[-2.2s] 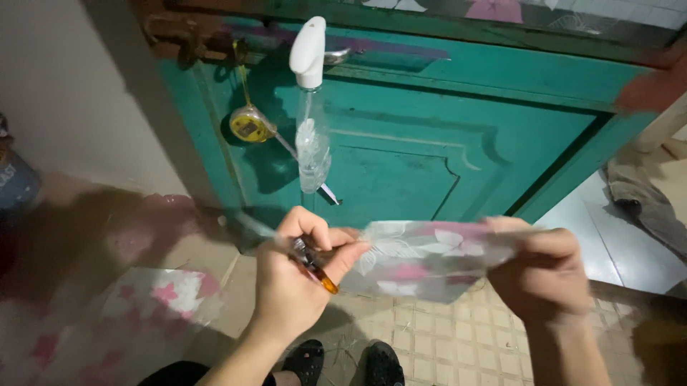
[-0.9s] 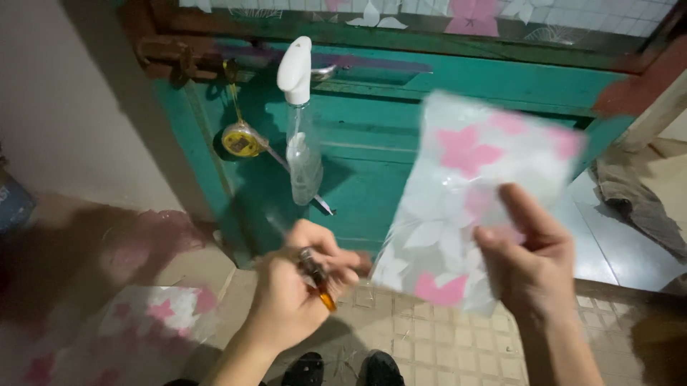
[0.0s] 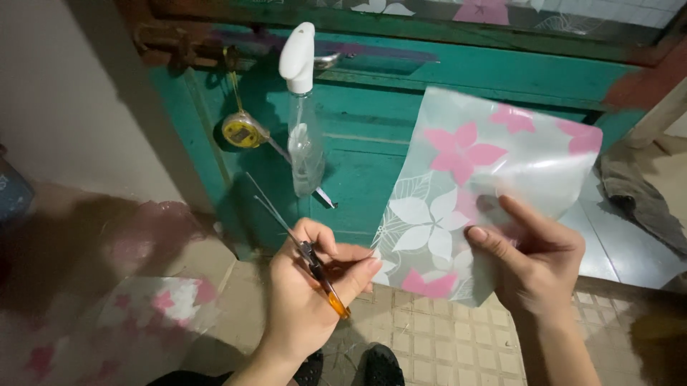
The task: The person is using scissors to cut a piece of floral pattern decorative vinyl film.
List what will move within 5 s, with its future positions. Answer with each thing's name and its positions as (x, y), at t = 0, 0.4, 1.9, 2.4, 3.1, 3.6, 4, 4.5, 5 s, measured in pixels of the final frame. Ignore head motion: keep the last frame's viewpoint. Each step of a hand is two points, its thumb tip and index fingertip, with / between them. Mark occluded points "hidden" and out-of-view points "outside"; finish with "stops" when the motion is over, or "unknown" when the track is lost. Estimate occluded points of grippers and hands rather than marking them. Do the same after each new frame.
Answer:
floral vinyl film sheet: (478, 188) (478, 186) (536, 166) (536, 165) (523, 173) (518, 171) (512, 180) (501, 185) (494, 183)
orange-handled scissors: (306, 252) (303, 254) (368, 285) (368, 281) (365, 281) stops
left hand: (371, 269)/(332, 258) (365, 261)/(329, 253) (392, 325)/(372, 303) (370, 315)/(371, 302) (369, 304)/(371, 296) (372, 304)/(372, 296) (373, 295)/(373, 294) (374, 279)/(373, 293) (373, 304)/(367, 292)
right hand: (480, 239)/(502, 197) (482, 235)/(500, 199) (539, 222)/(576, 180) (534, 224)/(564, 187) (521, 229)/(552, 191) (512, 232)/(540, 195) (509, 233)/(536, 197) (499, 240)/(522, 203) (492, 246)/(509, 212)

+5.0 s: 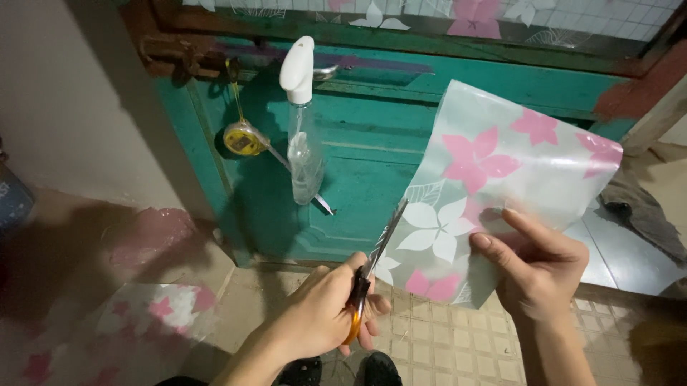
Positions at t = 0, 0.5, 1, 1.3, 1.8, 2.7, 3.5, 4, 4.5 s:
floral vinyl film sheet: (488, 188) (477, 192) (473, 191) (471, 191) (459, 197) (461, 196) (452, 202) (446, 205) (443, 206)
orange-handled scissors: (363, 279) (360, 276) (358, 275) (359, 275) (356, 273) (355, 273) (353, 273) stops
left hand: (372, 307)/(366, 295) (361, 261)/(377, 303) (368, 276)/(375, 295) (365, 269)/(375, 300) (375, 300)/(371, 263) (369, 299)/(372, 278) (367, 299)/(369, 276) (363, 266)/(370, 272) (347, 244)/(370, 285)
right hand: (487, 250)/(504, 216) (477, 252)/(493, 220) (471, 255)/(486, 225) (473, 256)/(488, 226) (462, 258)/(475, 228) (458, 262)/(471, 233) (451, 263)/(464, 236) (444, 266)/(455, 240) (443, 267)/(451, 241)

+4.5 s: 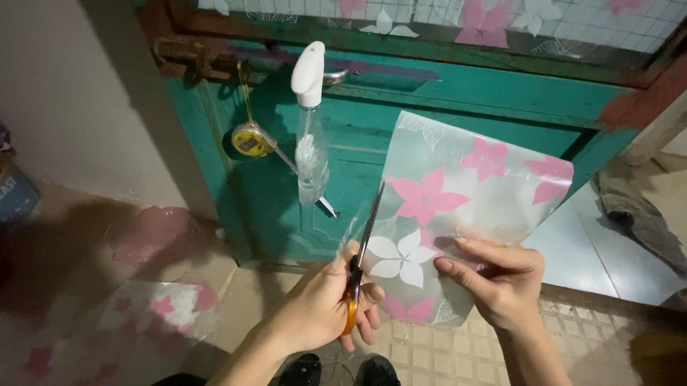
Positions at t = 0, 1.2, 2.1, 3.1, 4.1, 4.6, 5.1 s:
floral vinyl film sheet: (449, 211) (440, 217) (433, 221) (426, 227) (421, 229) (415, 241) (402, 273)
orange-handled scissors: (355, 272) (351, 264) (348, 263) (343, 256) (339, 252) (293, 235) (310, 257)
left hand: (353, 246)/(375, 287) (366, 287)/(368, 277) (371, 279)/(369, 283) (353, 250)/(366, 275) (366, 259)/(352, 267) (326, 237)/(320, 224) (371, 271)/(340, 247)
right hand: (447, 272)/(457, 246) (439, 279)/(447, 251) (431, 283)/(439, 258) (422, 286)/(427, 263) (420, 287)/(423, 269) (430, 292)/(430, 268) (494, 283)/(501, 167)

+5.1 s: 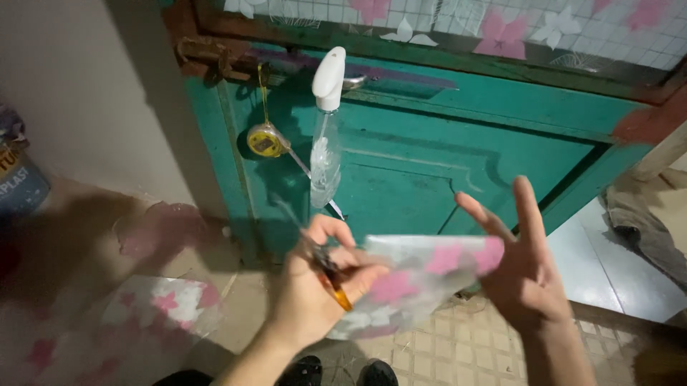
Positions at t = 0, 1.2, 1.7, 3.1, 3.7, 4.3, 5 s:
floral vinyl film sheet: (413, 279) (468, 359) (470, 325) (394, 270) (447, 245) (501, 243) (531, 260)
orange-handled scissors: (321, 259) (379, 314) (379, 322) (320, 246) (330, 257) (377, 301) (406, 302)
left hand: (381, 276)/(351, 250) (425, 343)/(416, 337) (396, 336)/(384, 291) (362, 260)/(332, 251) (370, 286)/(342, 258) (405, 308)/(394, 301) (436, 329)/(410, 310)
right hand: (507, 292)/(514, 176) (451, 310)/(447, 317) (475, 262)/(475, 265) (370, 304)/(386, 287) (396, 288)/(385, 269) (437, 259)/(441, 223) (451, 256)/(458, 229)

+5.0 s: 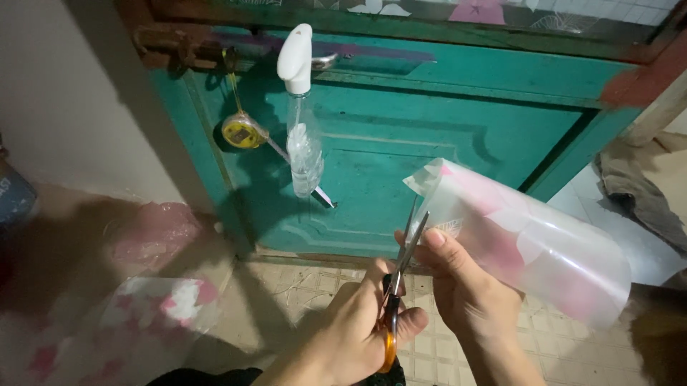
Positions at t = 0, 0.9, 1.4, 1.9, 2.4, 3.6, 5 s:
floral vinyl film sheet: (521, 238) (509, 238) (502, 240) (497, 241) (482, 247) (403, 230) (449, 212)
orange-handled scissors: (394, 289) (388, 288) (385, 289) (380, 287) (377, 284) (305, 239) (210, 210)
left hand: (425, 315)/(399, 297) (402, 322)/(393, 302) (407, 309)/(390, 302) (409, 306)/(391, 301) (408, 297)/(397, 286) (344, 259)/(327, 235) (268, 206)/(244, 182)
right hand: (438, 240)/(445, 211) (431, 250)/(432, 217) (426, 254)/(419, 247) (415, 256)/(387, 250) (403, 267)/(397, 244) (506, 214)/(439, 202) (577, 189)/(572, 183)

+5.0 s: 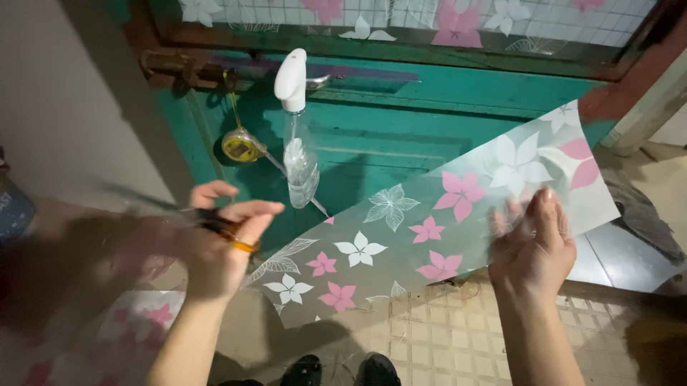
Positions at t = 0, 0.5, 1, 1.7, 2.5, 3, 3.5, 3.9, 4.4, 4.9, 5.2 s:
floral vinyl film sheet: (435, 220) (414, 245) (438, 213) (411, 190) (365, 149) (488, 110) (387, 89) (392, 82) (393, 50) (446, 90) (465, 81)
orange-handled scissors: (209, 220) (253, 240) (236, 235) (146, 198) (189, 80) (300, 65) (376, 84) (385, 37) (381, 9) outside outside
left hand: (264, 215)/(241, 194) (292, 257)/(288, 219) (278, 261)/(278, 211) (212, 209)/(192, 176) (257, 104)/(223, 65) (327, 76)/(347, 81) (403, 100)/(405, 94) (373, 81)/(372, 18) (382, 53)/(368, 4) outside outside
right hand: (549, 196)/(546, 191) (539, 202)/(529, 193) (568, 202)/(564, 191) (588, 195)/(581, 190) (402, 289)/(467, 119) (531, 52)/outside (402, 57)/(380, 70) outside/(397, 18) outside (466, 20)/outside (484, 16)/outside

